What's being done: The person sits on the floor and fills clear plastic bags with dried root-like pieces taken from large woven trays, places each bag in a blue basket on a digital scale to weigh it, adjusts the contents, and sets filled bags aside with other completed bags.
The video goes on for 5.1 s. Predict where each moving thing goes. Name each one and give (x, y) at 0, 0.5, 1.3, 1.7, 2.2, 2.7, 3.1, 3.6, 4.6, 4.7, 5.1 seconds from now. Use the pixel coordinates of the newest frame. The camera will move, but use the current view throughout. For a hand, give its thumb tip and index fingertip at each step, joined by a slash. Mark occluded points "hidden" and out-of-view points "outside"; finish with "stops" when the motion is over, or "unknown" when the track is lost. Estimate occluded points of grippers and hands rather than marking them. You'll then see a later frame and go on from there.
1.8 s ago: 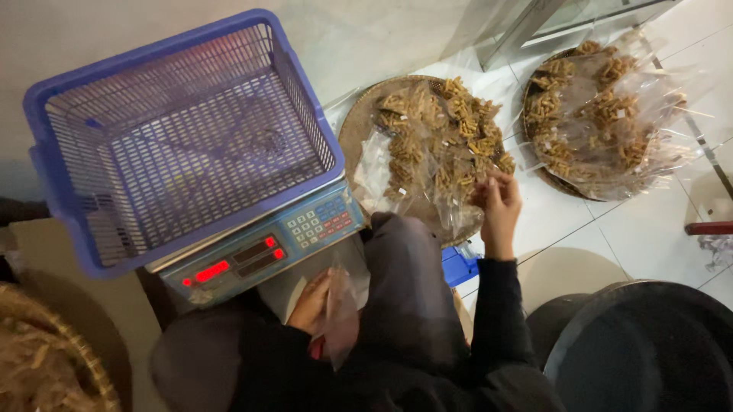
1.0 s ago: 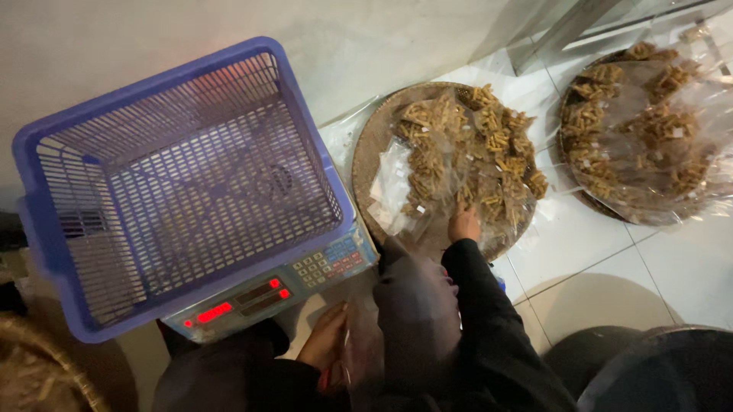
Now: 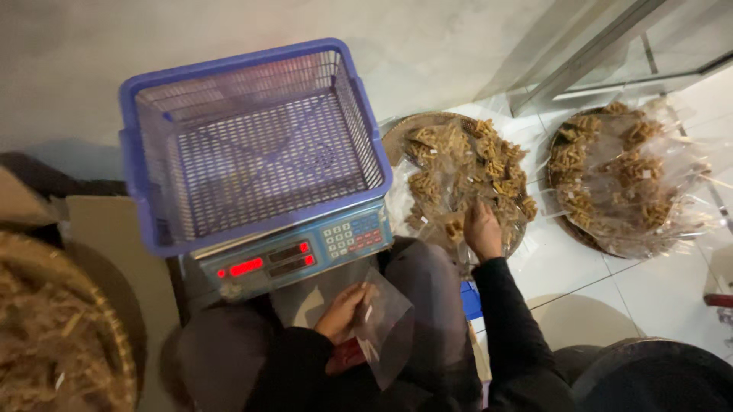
empty clear plastic bag with white label: (384, 324) (394, 312) (398, 317) (397, 314) (390, 305) (374, 299) (329, 289) (313, 303) (328, 296) (326, 295) (350, 307)
clear bag of dried root pieces: (460, 223) (457, 139) (275, 195) (271, 202) stops
left hand: (364, 285)/(373, 290) (365, 276)/(373, 285) (372, 278)/(375, 293) (368, 276)/(372, 292) (358, 275)/(370, 288) (311, 285)/(325, 281) (271, 313)/(280, 304) (251, 314)/(267, 301) (253, 306)/(282, 290) (252, 306)/(281, 290) (281, 299)/(305, 282)
right hand: (468, 205)/(473, 207) (543, 95)/(535, 100) (268, 169)/(279, 159) (397, 249)/(396, 221) (437, 293)/(432, 274) (425, 290)/(422, 269) (390, 276)/(383, 258) (360, 298)/(346, 283) (377, 255)/(371, 236) (390, 283)/(383, 270) (417, 293)/(405, 281)

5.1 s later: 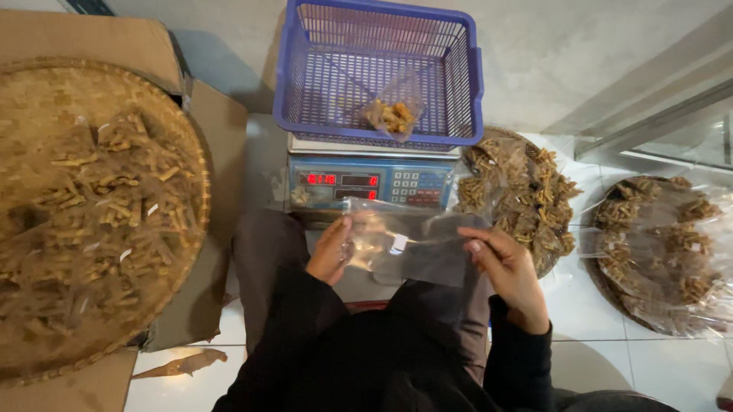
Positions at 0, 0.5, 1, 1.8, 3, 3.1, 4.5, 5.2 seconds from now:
empty clear plastic bag with white label: (407, 244) (547, 220) (488, 258) (509, 256) (492, 273) (494, 270) (499, 202) (483, 183)
left hand: (347, 219)/(370, 214) (420, 219)/(428, 201) (381, 238)/(383, 228) (385, 257)/(388, 249) (507, 328)/(558, 260) (515, 320)/(555, 251) (521, 244)/(508, 192) (372, 300)/(374, 280)
right hand: (474, 247)/(465, 235) (568, 238)/(568, 237) (523, 252)/(522, 251) (524, 257)/(528, 256) (512, 263)/(491, 252) (513, 262)/(495, 251) (529, 278)/(535, 275) (492, 265)/(499, 264)

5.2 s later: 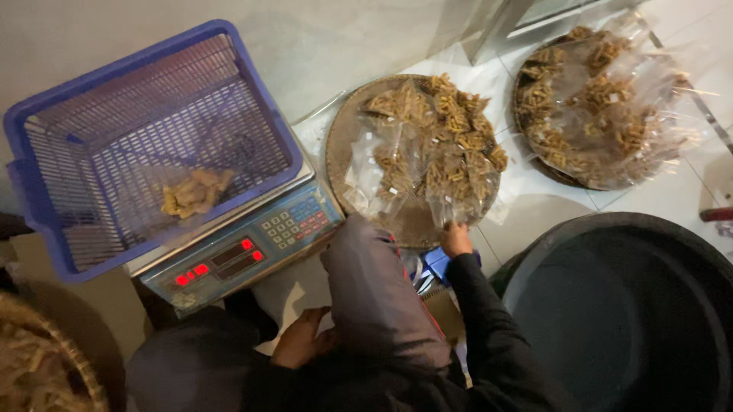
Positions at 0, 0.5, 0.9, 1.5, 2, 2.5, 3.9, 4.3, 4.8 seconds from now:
clear bag of dried root pieces: hidden hidden (390, 195) (422, 191) (295, 282) (297, 292) (310, 278) (317, 288) (323, 282)
left hand: (332, 330)/(327, 306) (336, 325)/(327, 306) (341, 323)/(332, 301) (341, 300)/(333, 280) (260, 294)/(303, 275) (273, 302)/(270, 280) (263, 295)/(275, 266) (287, 286)/(298, 265) (286, 279)/(282, 273)
right hand: (432, 225)/(438, 219) (376, 212)/(383, 205) (384, 201)/(385, 187) (439, 191)/(435, 186) (356, 263)/(356, 260) (354, 282)/(336, 283) (249, 211)/(239, 190) (362, 290)/(342, 259) (339, 263)/(335, 264)

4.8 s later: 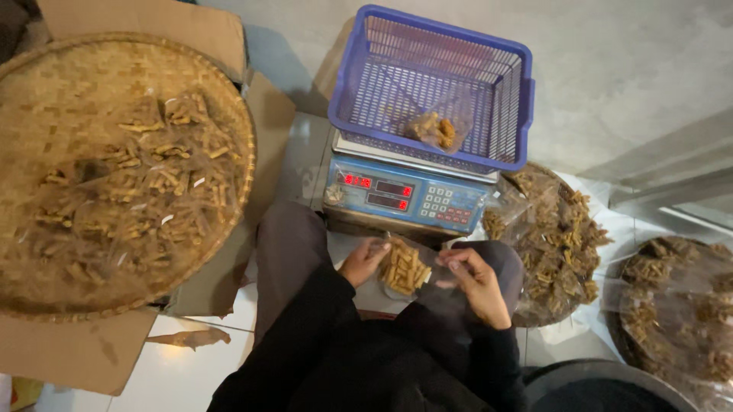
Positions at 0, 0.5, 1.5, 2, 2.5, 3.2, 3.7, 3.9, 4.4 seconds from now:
clear bag of dried root pieces: (436, 128) (431, 124) outside (20, 276) hidden hidden hidden hidden hidden
clear bag of dried root pieces: (410, 269) (414, 271) (415, 267) (414, 270) (420, 264) (449, 135) (461, 137) stops
left hand: (389, 244)/(382, 238) (447, 125)/(417, 88) outside outside (244, 253)/(245, 239) (389, 297)/(391, 281) (390, 305)/(391, 289) (390, 306)/(391, 291) (389, 310)/(389, 297)
right hand: (453, 262)/(447, 261) (433, 263)/(434, 259) (438, 260)/(437, 253) (438, 259)/(437, 253) (463, 263)/(458, 261) (477, 150)/(485, 150) (514, 192)/(534, 180) (548, 232)/(556, 229) (510, 292)/(513, 294)

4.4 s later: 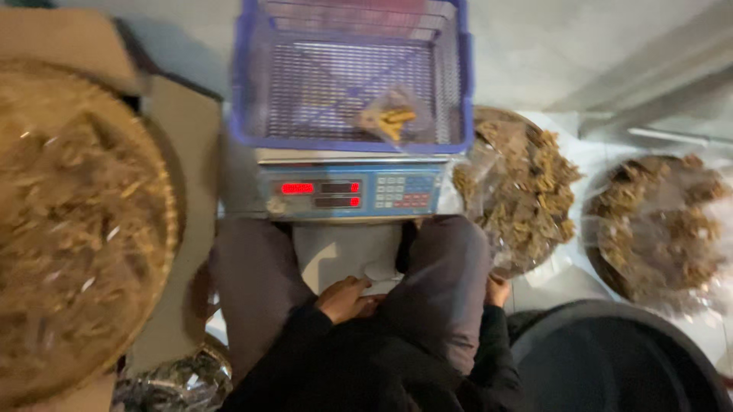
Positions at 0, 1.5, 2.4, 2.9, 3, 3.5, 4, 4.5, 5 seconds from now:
clear bag of dried root pieces: (465, 181) (451, 230) (468, 203) (530, 175) (526, 166) (381, 274) (362, 282) (340, 298) (362, 304)
left hand: (370, 300)/(369, 284) (369, 315)/(377, 308) (370, 302)/(365, 280) (375, 282)/(375, 269) (380, 280)/(382, 265) (363, 282)/(380, 257) (323, 253)/(358, 263) (336, 266)/(365, 281) (349, 255)/(376, 278)
right hand: (490, 252)/(493, 252) (464, 228)/(468, 229) (482, 199)/(485, 201) (562, 189)/(563, 190) (578, 193)/(580, 193) (420, 278)/(420, 270) (385, 369)/(376, 347) (419, 251)/(431, 251) (435, 225)/(454, 218)

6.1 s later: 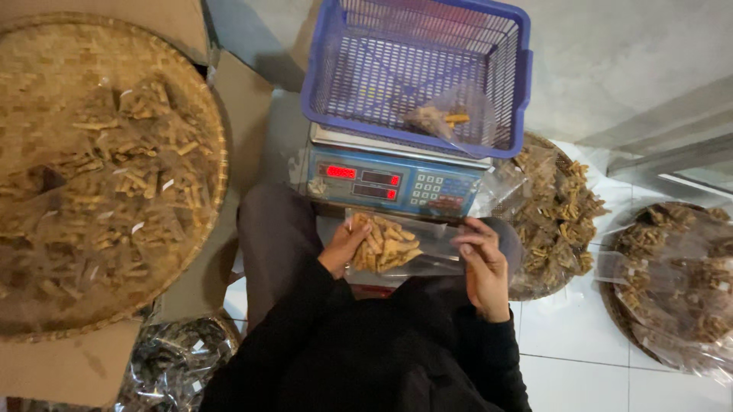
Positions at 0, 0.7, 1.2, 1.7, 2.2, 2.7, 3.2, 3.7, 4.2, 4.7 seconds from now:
clear bag of dried root pieces: (449, 119) (449, 119) (449, 119) (449, 119) (449, 119) (433, 80) (342, 225) (394, 288) (406, 279) (417, 273)
clear bag of dried root pieces: (389, 244) (395, 257) (387, 264) (396, 284) (456, 293) (535, 154) (421, 107) stops
left hand: (370, 223)/(374, 224) (362, 231)/(371, 232) (362, 227)/(400, 241) (389, 241)/(413, 269) (429, 192)/(429, 159) (433, 56)/(415, 35) (310, 222)/(326, 210) (383, 302)/(384, 293) (393, 294)/(395, 287) (401, 290)/(404, 284)
right hand: (463, 249)/(459, 240) (425, 272)/(423, 246) (405, 290)/(400, 251) (412, 296)/(405, 270) (509, 311)/(506, 290) (655, 124)/(653, 128) (446, 101)/(451, 101) (489, 184)/(491, 165) (418, 267)/(422, 254) (433, 261)/(436, 247)

